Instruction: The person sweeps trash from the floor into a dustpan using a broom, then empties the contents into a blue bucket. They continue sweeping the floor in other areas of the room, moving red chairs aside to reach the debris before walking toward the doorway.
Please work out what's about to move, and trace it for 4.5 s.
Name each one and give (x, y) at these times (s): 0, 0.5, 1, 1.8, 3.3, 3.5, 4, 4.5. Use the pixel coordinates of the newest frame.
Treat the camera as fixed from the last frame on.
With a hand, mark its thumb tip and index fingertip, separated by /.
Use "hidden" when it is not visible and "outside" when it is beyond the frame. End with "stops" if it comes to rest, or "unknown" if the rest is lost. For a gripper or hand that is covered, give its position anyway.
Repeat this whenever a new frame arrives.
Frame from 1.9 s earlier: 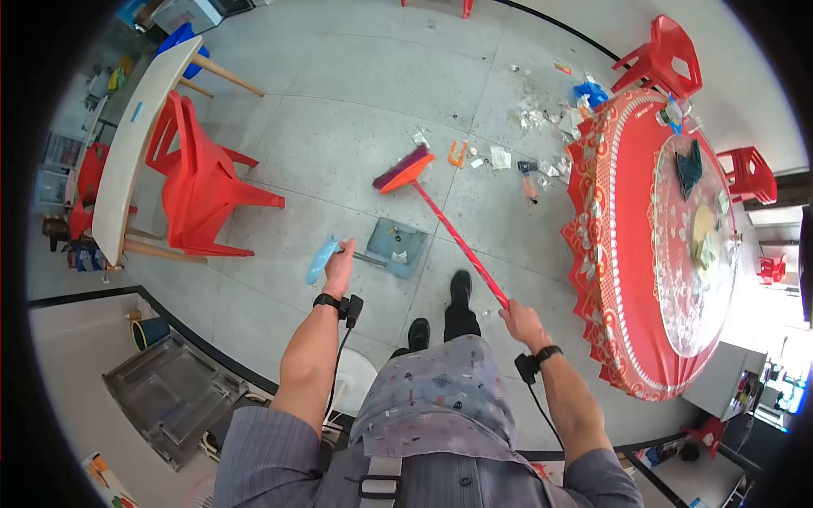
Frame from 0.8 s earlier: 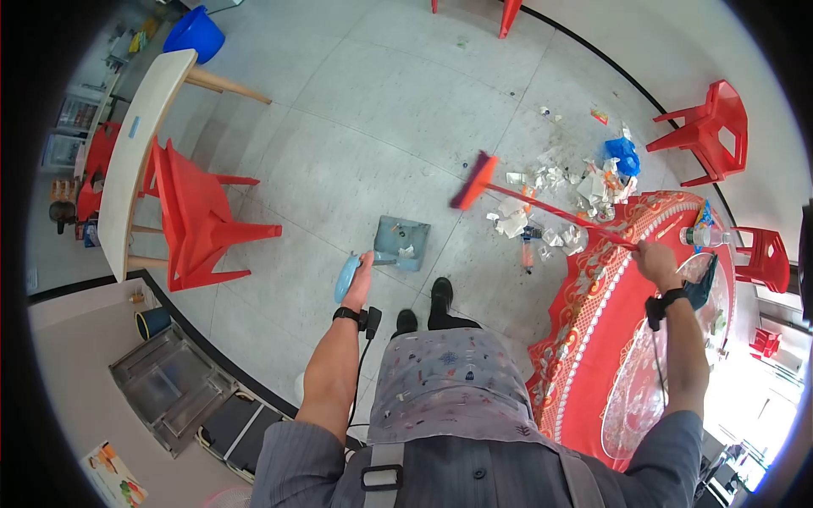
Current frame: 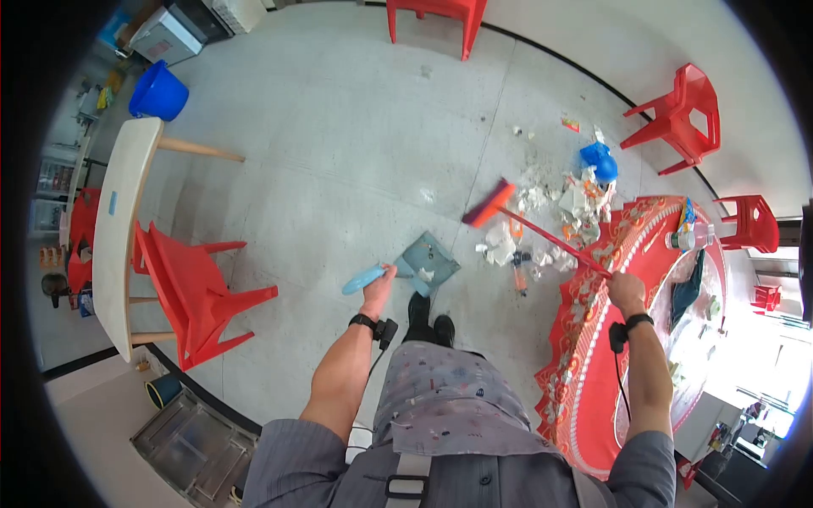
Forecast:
red broom: (527, 225) (488, 148) (463, 35) (457, 16) (550, 66) (559, 66) (556, 40) (534, 15)
blue-grey long-handled dustpan: (424, 264) (416, 202) (440, 94) (449, 38) (491, 51) (504, 53) (526, 32) (533, 34)
pile of crumpled paper scraps: (559, 213) (581, 215) stops
left hand: (395, 268)/(392, 274) (394, 191)/(390, 195) (401, 93)/(399, 105) (417, 34)/(415, 45) (461, 27)/(454, 35) (476, 24)/(470, 32) (507, 17)/(500, 23) (511, 17)/(505, 22)
right hand: (604, 278)/(613, 279) (549, 240)/(552, 247) (497, 77)/(497, 83) (499, 59)/(502, 65) (543, 109)/(541, 118) (553, 103)/(552, 111) (577, 85)/(576, 96) (544, 45)/(542, 54)

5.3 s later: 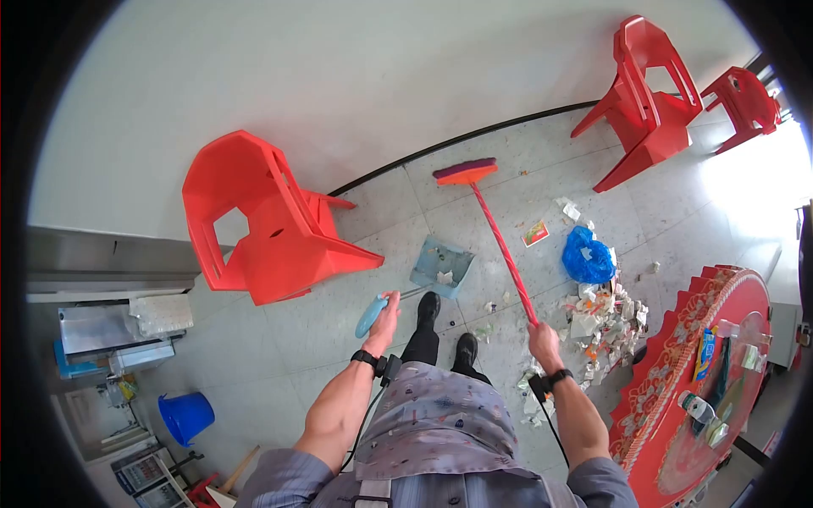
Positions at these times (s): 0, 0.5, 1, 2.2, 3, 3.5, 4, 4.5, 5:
red broom: (489, 218) (453, 183) (511, 164) (560, 108) (584, 129) (571, 135) (532, 161) (515, 205) (442, 185)
blue-grey long-handled dustpan: (440, 268) (417, 231) (416, 212) (445, 172) (489, 161) (483, 166) (454, 168) (408, 194) (410, 220)
left hand: (395, 292)/(395, 294) (377, 247)/(379, 252) (386, 225)/(387, 232) (424, 191)/(421, 195) (457, 167)/(452, 176) (457, 173)/(454, 182) (443, 177)/(439, 185) (398, 208)/(395, 215) (385, 227)/(383, 237)
right hand: (531, 324)/(534, 333) (476, 275)/(481, 283) (525, 254)/(527, 272) (603, 173)/(609, 182) (656, 182)/(660, 193) (617, 208)/(619, 218) (594, 250)/(600, 265) (587, 287)/(594, 300) (508, 249)/(517, 257)

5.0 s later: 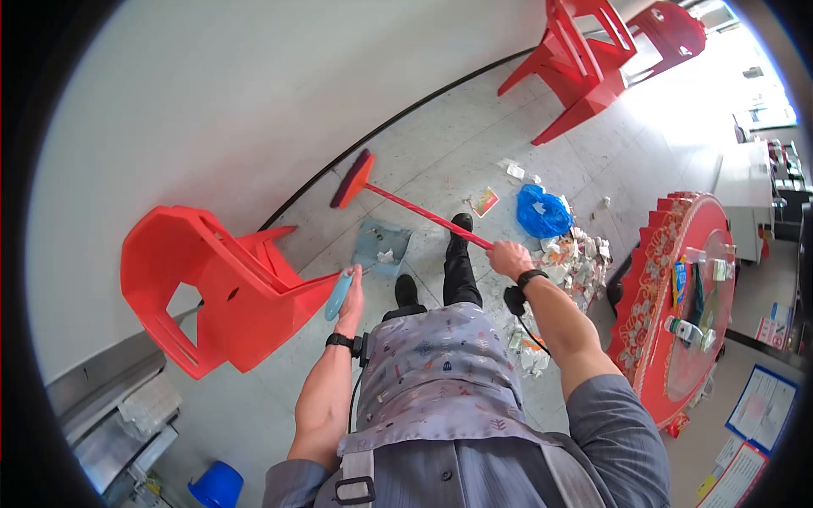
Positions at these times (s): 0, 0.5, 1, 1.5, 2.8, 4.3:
red broom: (401, 202) (533, 209) (549, 139) (568, 249) (625, 234) (611, 286)
blue-grey long-handled dustpan: (379, 249) (409, 232) (476, 199) (517, 213) (596, 193) (559, 254)
blue plastic bag: (542, 211) (542, 211) (542, 211) (561, 224) (545, 188) (545, 188)
left hand: (357, 268)/(355, 274) (386, 245)/(382, 257) (446, 211)/(440, 223) (487, 208)/(468, 211) (581, 196)/(569, 198) (545, 288)/(537, 287)
right hand: (490, 253)/(498, 256) (597, 303)/(600, 311) (570, 210)/(570, 222) (575, 348)/(571, 361) (612, 298)/(605, 307) (595, 341)/(588, 351)

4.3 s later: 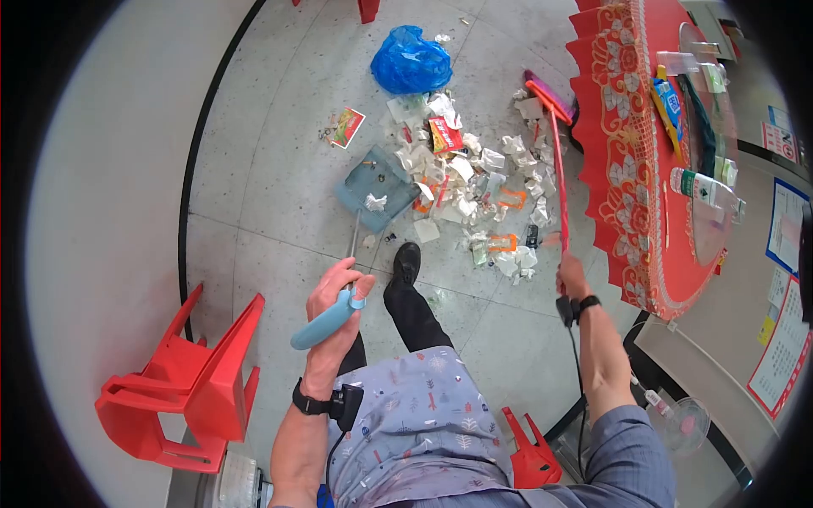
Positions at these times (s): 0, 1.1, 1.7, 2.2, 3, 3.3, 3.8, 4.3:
red broom: (558, 152) (546, 251) (533, 154) (463, 104) (426, 251) (344, 214) (485, 280) (484, 189)
blue-grey long-handled dustpan: (375, 192) (385, 304) (367, 329) (363, 307) (339, 351) (332, 345) (318, 342) (343, 326)
blue plastic bag: (410, 61) (410, 61) (410, 61) (419, 115) outside outside (438, 281) (434, 178)
pile of crumpled paper scraps: (464, 171) (471, 256) (471, 256) (471, 256) (471, 256) (471, 256) (468, 262) (472, 223)
left hand: (367, 280)/(360, 280) (371, 364)/(364, 359) (361, 379)/(353, 369) (360, 364)/(352, 356) (331, 383)/(327, 375) (317, 378)/(314, 369) (310, 373)/(307, 366) (328, 369)/(322, 358)
right hand: (566, 248)/(560, 267) (509, 347)/(509, 362) (546, 283)/(535, 307) (493, 217)/(495, 226) (523, 380)/(525, 381) (462, 306)/(470, 306) (571, 391)/(575, 396) (522, 301)/(524, 310)

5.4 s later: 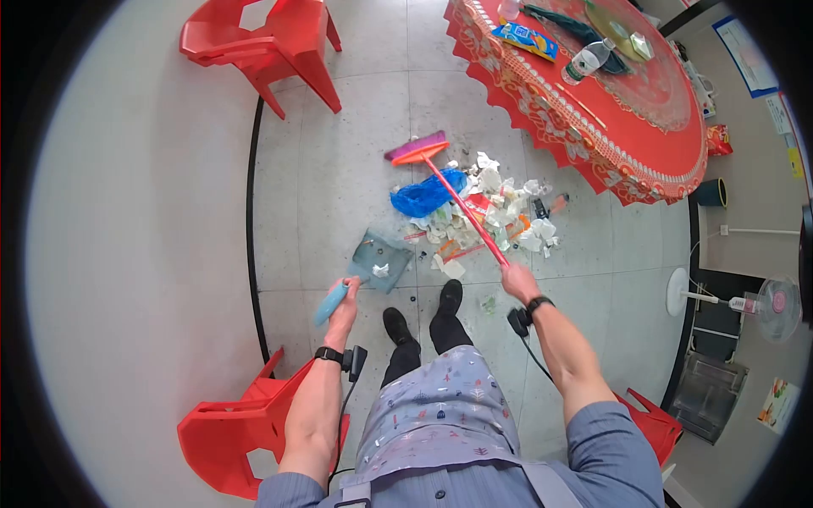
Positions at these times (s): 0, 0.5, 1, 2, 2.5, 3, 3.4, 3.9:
red broom: (447, 187) (501, 191) (512, 206) (582, 229) (492, 209) (444, 218) (451, 224) (462, 229)
blue-grey long-handled dustpan: (379, 262) (405, 242) (446, 207) (443, 194) (431, 193) (419, 187) (408, 196) (420, 182)
blue plastic bag: (426, 193) (426, 193) (468, 171) (469, 170) (455, 165) (425, 161) (419, 174) (420, 180)
pile of crumpled paper scraps: (483, 216) (483, 216) (510, 202) (516, 193) (491, 181) (472, 183) (471, 190) (477, 195)
red snack wrapper: (476, 206) (476, 206) (483, 205) (505, 194) (477, 192) (434, 200) (430, 208) (432, 217)
left hand: (358, 280)/(357, 288) (380, 244)/(375, 253) (421, 190)/(416, 198) (444, 174)/(433, 180) (438, 178)/(427, 181) (433, 181)/(424, 186) (414, 196)/(406, 187) (418, 185)/(417, 164)
right hand: (501, 265)/(508, 276) (558, 307)/(559, 320) (569, 326)/(571, 337) (552, 305)/(553, 316) (463, 318)/(461, 330) (430, 358)/(430, 368) (451, 366)/(452, 370) (469, 366)/(469, 366)

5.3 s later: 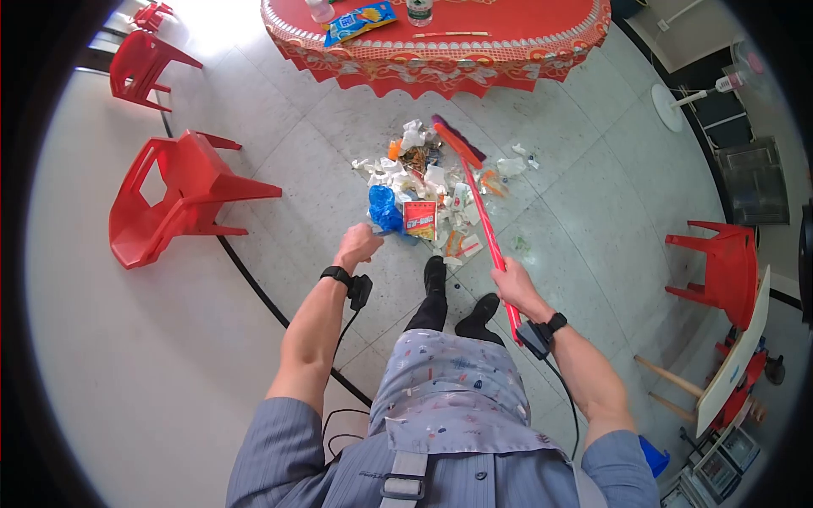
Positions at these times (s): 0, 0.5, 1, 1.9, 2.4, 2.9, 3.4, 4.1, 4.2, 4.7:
red broom: (480, 206) (513, 210) (447, 234) (437, 152) (414, 215) (425, 232) (466, 243) (554, 310) (565, 320) (605, 362)
blue-grey long-handled dustpan: (396, 234) (398, 229) (395, 232) (377, 233) (387, 234) (396, 239) (433, 242) (519, 296) (538, 307) (604, 339)
blue plastic bag: (384, 208) (384, 208) (384, 208) (384, 208) (378, 206) (382, 211) (406, 199) (468, 221) (483, 228) (566, 259)
pile of crumpled paper scraps: (426, 184) (426, 184) (405, 178) (400, 176) (416, 193) (431, 203) (466, 232) stops
red snack wrapper: (419, 220) (419, 220) (419, 220) (419, 220) (419, 220) (419, 220) (450, 207) (509, 241) (522, 248) (579, 289)
left hand: (377, 241)/(372, 245) (378, 244)/(366, 236) (375, 242)/(372, 246) (364, 258)/(354, 240) (371, 242)/(375, 240) (382, 239)/(378, 238) (403, 241)/(401, 239) (494, 289)/(488, 285) (516, 297)/(510, 292) (600, 322)/(596, 314)
right hand: (496, 273)/(496, 272) (514, 270)/(517, 273) (463, 292)/(464, 295) (488, 226)/(492, 217) (462, 298)/(470, 289) (477, 320)/(482, 312) (513, 341)/(518, 333) (560, 397)/(564, 388) (564, 404)/(569, 396) (566, 433)/(571, 430)

